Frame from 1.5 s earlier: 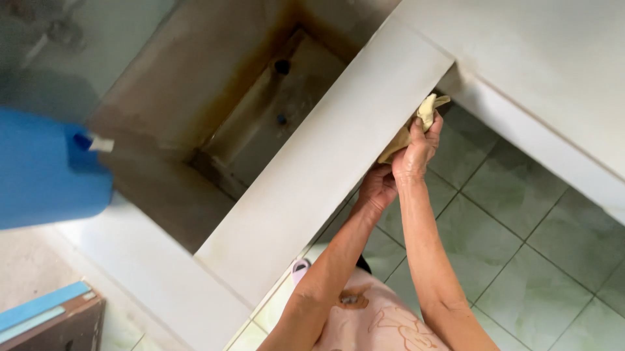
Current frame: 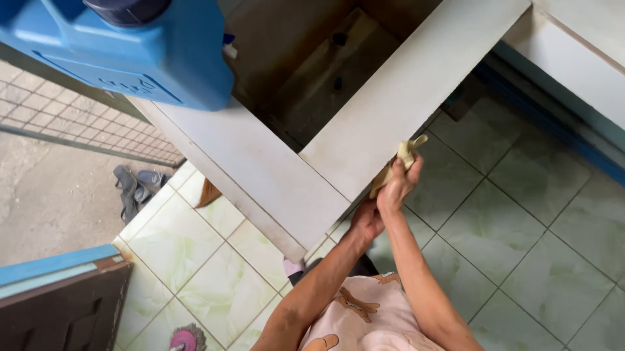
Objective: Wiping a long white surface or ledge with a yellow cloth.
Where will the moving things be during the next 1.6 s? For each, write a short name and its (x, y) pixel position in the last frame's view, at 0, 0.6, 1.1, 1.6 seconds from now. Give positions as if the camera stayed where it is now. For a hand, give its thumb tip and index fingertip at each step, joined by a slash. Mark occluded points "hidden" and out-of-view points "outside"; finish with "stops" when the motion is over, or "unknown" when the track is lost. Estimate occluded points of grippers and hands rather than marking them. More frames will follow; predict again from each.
yellow cloth: (398, 162) (447, 168) (419, 146) (449, 82)
left hand: (382, 192)/(385, 183) (406, 240)/(416, 230) (403, 165)/(411, 152) (443, 106)/(454, 86)
right hand: (397, 158)/(408, 148) (453, 168)/(465, 145) (407, 171)/(414, 155) (456, 105)/(459, 94)

